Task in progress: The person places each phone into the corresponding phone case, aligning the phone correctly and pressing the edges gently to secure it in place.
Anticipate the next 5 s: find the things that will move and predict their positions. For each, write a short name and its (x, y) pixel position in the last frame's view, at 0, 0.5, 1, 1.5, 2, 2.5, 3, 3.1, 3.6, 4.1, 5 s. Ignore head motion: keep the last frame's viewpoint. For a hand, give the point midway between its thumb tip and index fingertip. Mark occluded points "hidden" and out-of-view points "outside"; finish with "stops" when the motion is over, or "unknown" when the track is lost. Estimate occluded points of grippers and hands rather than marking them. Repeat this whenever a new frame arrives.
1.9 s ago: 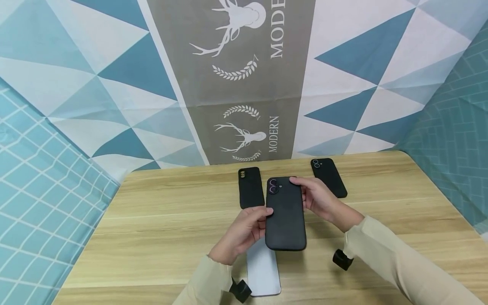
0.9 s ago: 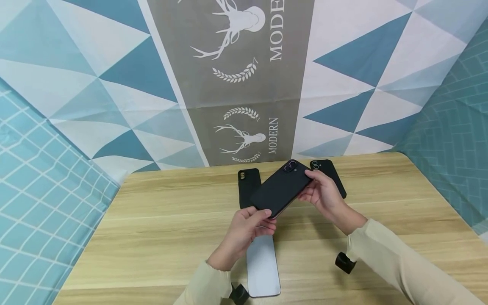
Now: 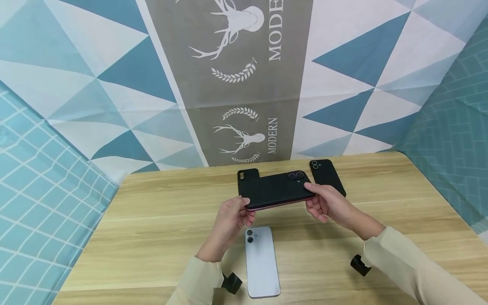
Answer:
pink phone in black case: (278, 190) (272, 182) (261, 188) (256, 189) (255, 190) (261, 189) (264, 188) (268, 189) (276, 185) (280, 185) (284, 186)
left hand: (245, 206) (240, 193) (278, 197) (272, 197) (271, 199) (259, 197) (257, 197) (261, 198) (253, 199) (252, 204) (262, 208)
right hand: (306, 197) (299, 196) (288, 201) (287, 204) (283, 203) (285, 204) (280, 203) (274, 207) (281, 204) (282, 203) (273, 208)

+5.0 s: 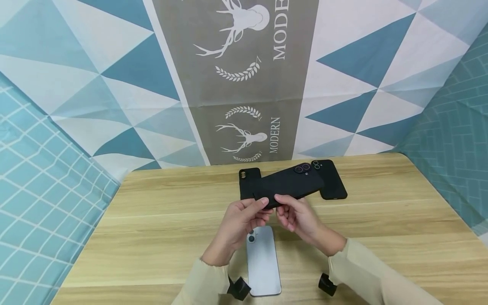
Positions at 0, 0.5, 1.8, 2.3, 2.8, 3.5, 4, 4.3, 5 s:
pink phone in black case: (287, 185) (287, 183) (276, 189) (291, 184) (294, 181) stops
left hand: (265, 206) (268, 208) (265, 212) (256, 202) (239, 191) (244, 189) (246, 191) (246, 191) (236, 191)
right hand: (276, 207) (276, 201) (287, 196) (302, 190) (305, 185) (308, 184) (304, 189) (304, 188) (303, 196)

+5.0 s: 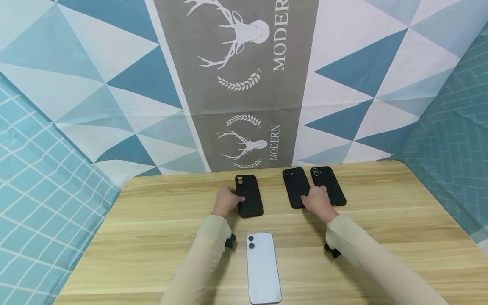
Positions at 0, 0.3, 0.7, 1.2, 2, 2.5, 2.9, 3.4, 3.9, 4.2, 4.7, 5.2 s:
black phone case: (249, 196) (248, 196) (247, 197) (246, 199) (246, 199) (246, 199) (246, 199) (246, 199) (244, 199) (240, 199) (242, 200) (250, 207)
white phone: (264, 268) (264, 268) (264, 268) (264, 268) (264, 267) (264, 267) (264, 268) (264, 267) (264, 267) (266, 266) (270, 259) (273, 249)
left hand: (236, 197) (234, 198) (233, 198) (232, 200) (233, 201) (233, 200) (233, 200) (232, 200) (228, 199) (224, 199) (225, 201) (232, 208)
right hand: (302, 202) (303, 202) (303, 196) (278, 222) (258, 251) (258, 251) (260, 248) (263, 243) (267, 239) (268, 238) (274, 231) (278, 220)

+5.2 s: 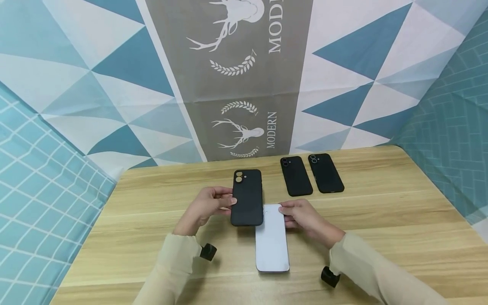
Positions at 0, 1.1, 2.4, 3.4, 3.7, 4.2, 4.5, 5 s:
black phone case: (247, 197) (263, 221) (265, 222) (266, 222) (268, 222) (267, 216) (266, 210) (274, 219)
white phone: (271, 238) (283, 231) (284, 230) hidden hidden hidden hidden hidden
left hand: (229, 198) (245, 220) (250, 223) (252, 225) (254, 227) (254, 226) (255, 220) (241, 207)
right hand: (276, 209) (278, 198) (280, 195) (274, 195) (273, 197) (264, 204) (261, 205) (265, 213)

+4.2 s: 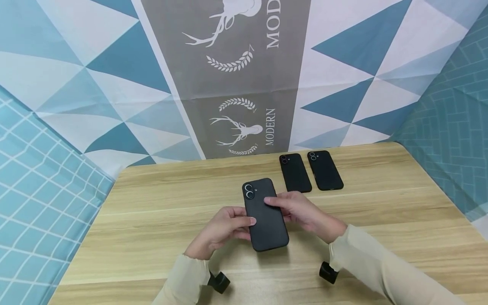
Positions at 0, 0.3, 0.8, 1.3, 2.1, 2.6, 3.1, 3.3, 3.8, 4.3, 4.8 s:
black phone case: (265, 214) (264, 209) (272, 217) (273, 226) (250, 193) (248, 190) (253, 193) stops
left hand: (253, 224) (253, 218) (239, 206) (247, 216) (224, 201) (221, 200) (224, 201) (226, 201) (245, 201) (245, 202) (249, 202)
right hand: (262, 202) (259, 204) (263, 212) (261, 220) (270, 199) (272, 200) (264, 210) (262, 211) (263, 207) (268, 196) (270, 189)

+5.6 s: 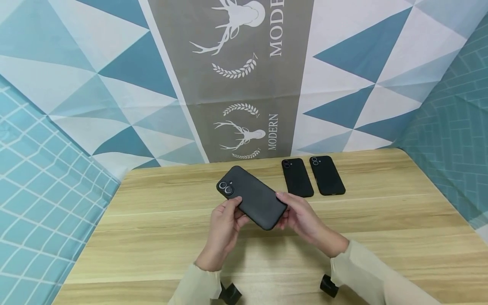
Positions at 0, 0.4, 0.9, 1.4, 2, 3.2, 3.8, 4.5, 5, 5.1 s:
black phone case: (252, 197) (257, 206) (269, 220) (271, 222) (267, 200) (260, 188) (262, 188) (268, 189) (274, 188) (274, 189)
left hand: (239, 201) (242, 205) (255, 217) (257, 218) (255, 216) (235, 200) (235, 201) (240, 201) (245, 200) (245, 200)
right hand: (271, 199) (268, 192) (264, 192) (269, 195) (281, 185) (286, 195) (290, 198) (267, 206) stops

